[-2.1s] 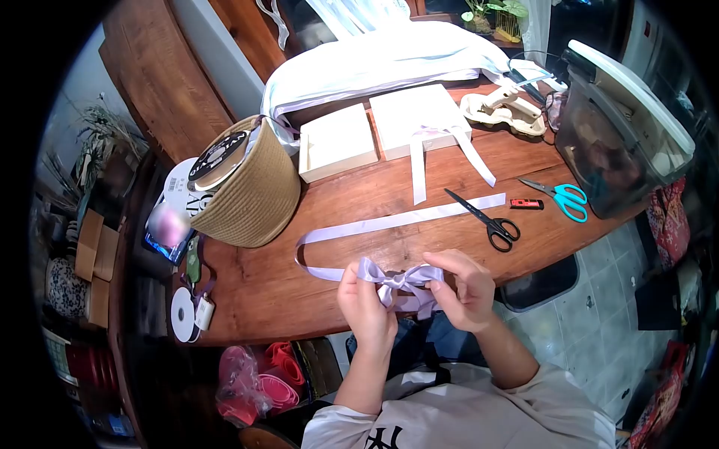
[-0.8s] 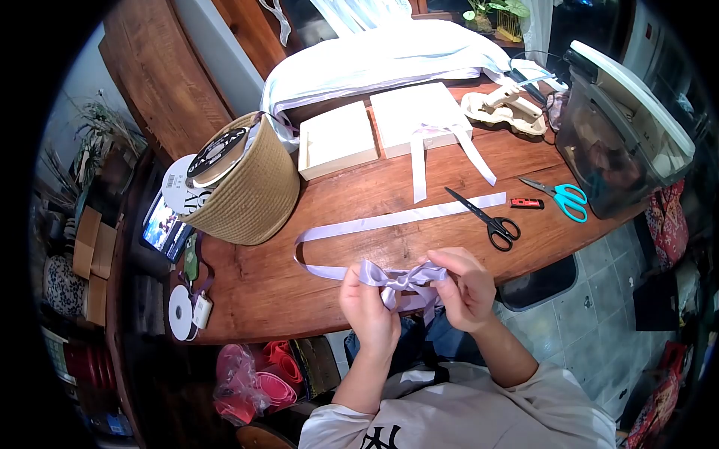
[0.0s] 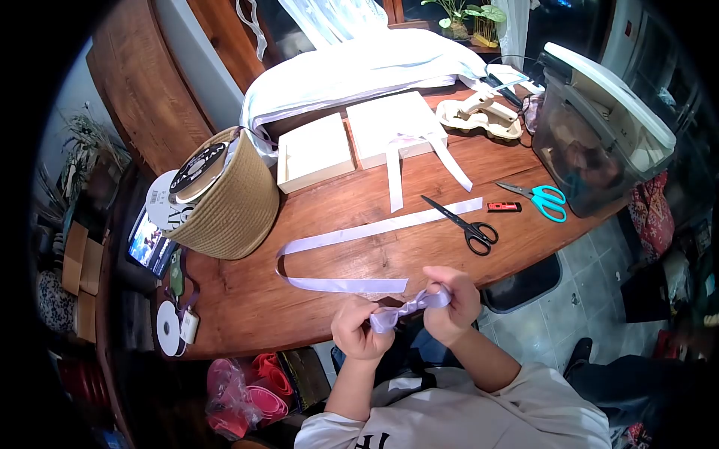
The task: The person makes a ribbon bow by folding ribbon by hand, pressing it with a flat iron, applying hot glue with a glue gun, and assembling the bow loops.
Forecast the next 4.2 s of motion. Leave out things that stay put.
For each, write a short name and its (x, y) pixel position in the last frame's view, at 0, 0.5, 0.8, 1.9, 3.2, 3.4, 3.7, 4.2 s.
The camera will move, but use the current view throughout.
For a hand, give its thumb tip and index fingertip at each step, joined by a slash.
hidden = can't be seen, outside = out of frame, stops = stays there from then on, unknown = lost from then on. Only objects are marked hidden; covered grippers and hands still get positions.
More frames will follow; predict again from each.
lavender ribbon bow: (409, 308) (388, 310) (391, 288) (327, 233) hidden hidden hidden hidden
black flat iron: (503, 89) (503, 89) (503, 89) (503, 89) hidden hidden hidden outside
left hand: (383, 304)/(375, 307) (337, 304)/(358, 309) (340, 281)/(352, 283) (293, 222)/(306, 233) unknown
right hand: (429, 282)/(426, 273) (428, 278)/(434, 274) (427, 253)/(429, 248) (543, 122)/(538, 117) unknown

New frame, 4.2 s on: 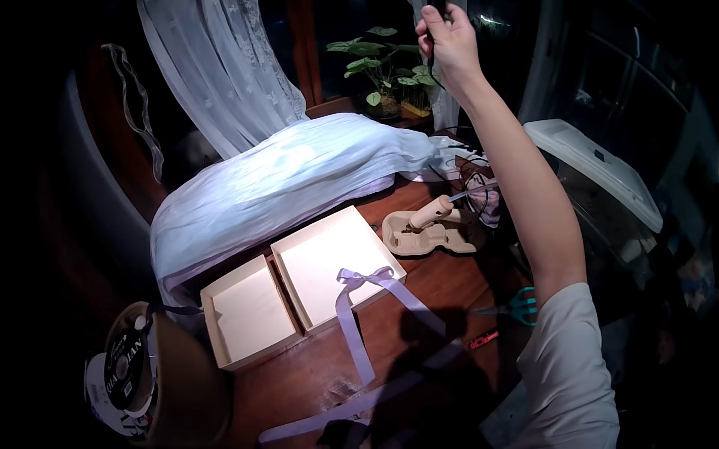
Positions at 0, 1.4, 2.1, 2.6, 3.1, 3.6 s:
black flat iron: (436, 13) (415, 192) (414, 198) (406, 188) (369, 215) (365, 210)
right hand: (426, 9)/(428, 9) (437, 196)/(432, 188) (440, 201)/(429, 196) (440, 195)/(424, 187) (397, 210)/(380, 206) (398, 206)/(374, 206)

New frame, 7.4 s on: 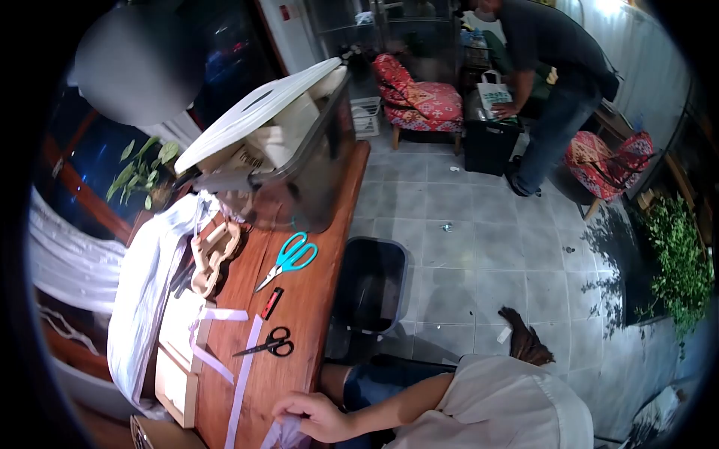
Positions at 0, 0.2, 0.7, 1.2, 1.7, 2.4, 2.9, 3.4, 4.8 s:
lavender ribbon bow: (285, 433) (261, 438) (255, 447) (259, 442) (256, 434) (262, 438) (265, 440) (269, 444) (249, 437)
left hand: outside outside/(243, 445) outside outside outside outside outside outside outside/(240, 440)
right hand: (285, 417)/(277, 409) (258, 409)/(249, 402) (238, 421)/(243, 424) (244, 418)/(250, 420) (255, 411)/(249, 410) (259, 414)/(250, 412) (252, 417)/(253, 418) (252, 424)/(254, 420) (227, 413)/(237, 423)

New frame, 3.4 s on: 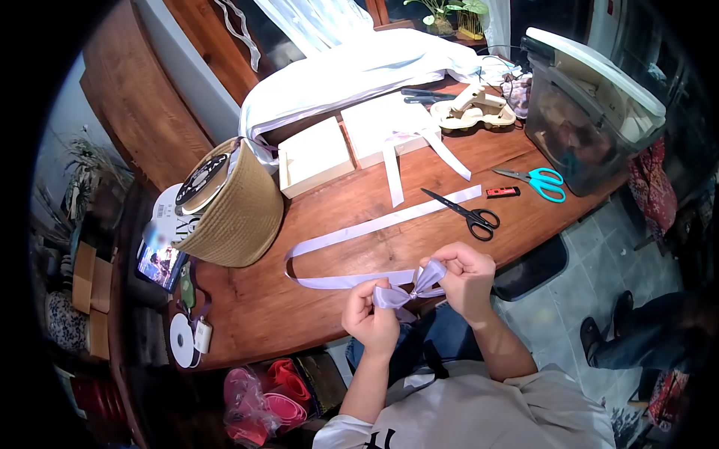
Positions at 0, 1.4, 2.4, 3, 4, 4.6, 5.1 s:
lavender ribbon bow: (412, 293) (403, 270) (419, 189) (368, 197) (412, 141) stops
long lavender ribbon: (351, 232) (351, 232) (351, 232) (351, 232) (339, 240) (393, 284) (393, 313)
left hand: (382, 281)/(381, 282) (386, 284)/(387, 262) (409, 291)/(408, 286) (376, 236)/(391, 227) (335, 277)/(332, 268) (324, 367)/(328, 277) (317, 347)/(329, 344)
right hand: (425, 262)/(433, 262) (430, 232)/(421, 248) (419, 199)/(421, 193) (369, 199)/(377, 197) (357, 235)/(352, 229) (387, 291)/(375, 292) (428, 330)/(415, 318)

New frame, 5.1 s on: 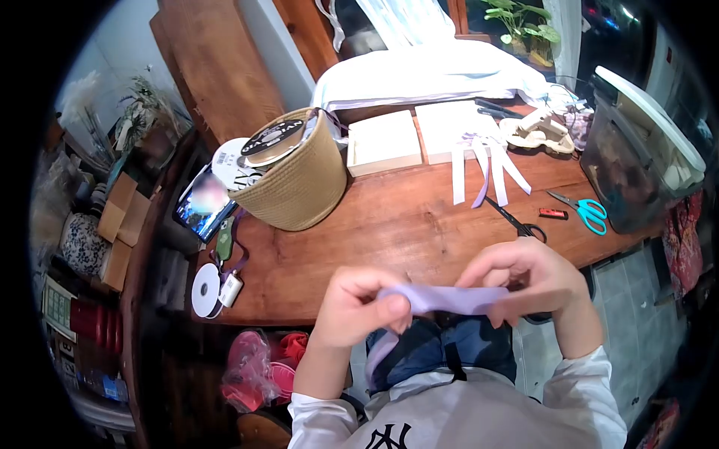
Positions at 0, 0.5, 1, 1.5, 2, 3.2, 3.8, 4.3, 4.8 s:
long lavender ribbon: (444, 299) (474, 272) (465, 269) (457, 262) (449, 268) (446, 276) (442, 276) (450, 277) (436, 274)
left hand: (397, 301)/(403, 303) (414, 276)/(423, 282) (396, 261)/(409, 272) (450, 251)/(448, 246) (449, 263)/(451, 260) (446, 281)/(435, 237) (445, 283)/(455, 273) (428, 268)/(426, 265) (405, 261)/(403, 261)
right hand: (498, 303)/(487, 291) (551, 255)/(530, 269) (535, 238)/(519, 259) (471, 270)/(479, 254) (457, 264)/(459, 240) (459, 268)/(457, 264) (454, 274)/(438, 270) (475, 266)/(483, 252) (460, 278)/(471, 278)

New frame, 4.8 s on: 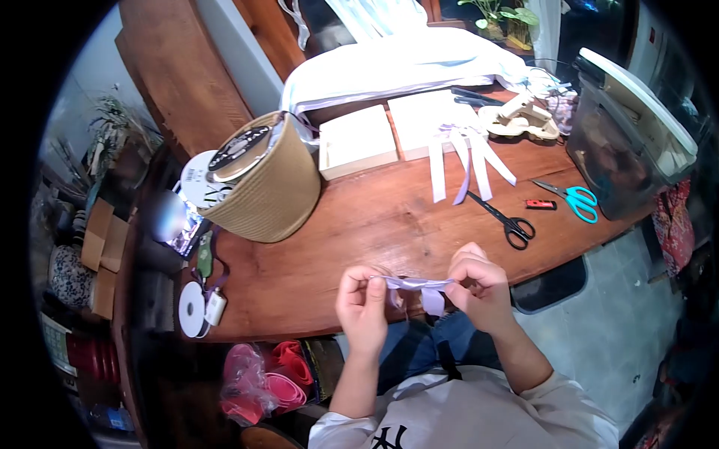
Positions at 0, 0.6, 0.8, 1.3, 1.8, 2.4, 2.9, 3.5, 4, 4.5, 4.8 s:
long lavender ribbon: (418, 284) (427, 283) (419, 276) (411, 276) (412, 274) (440, 273) (448, 282) (443, 276) (428, 286) (435, 276) (435, 277)
left hand: (383, 276)/(381, 276) (389, 279)/(394, 281) (385, 273)/(386, 277) (382, 269)/(383, 277) (380, 267)/(380, 273) (419, 279)/(430, 284) (428, 286)/(427, 280) (429, 289)/(423, 274) (387, 282)/(395, 282) (428, 282)/(432, 282) (422, 288)/(427, 286)
right hand: (444, 289)/(456, 289) (459, 269)/(458, 276) (458, 267)/(472, 247) (451, 279)/(458, 268) (442, 285)/(446, 264) (450, 272)/(446, 257) (457, 264)/(464, 273) (456, 257)/(464, 270) (483, 255)/(462, 273) (441, 275)/(439, 269) (439, 278)/(439, 270)

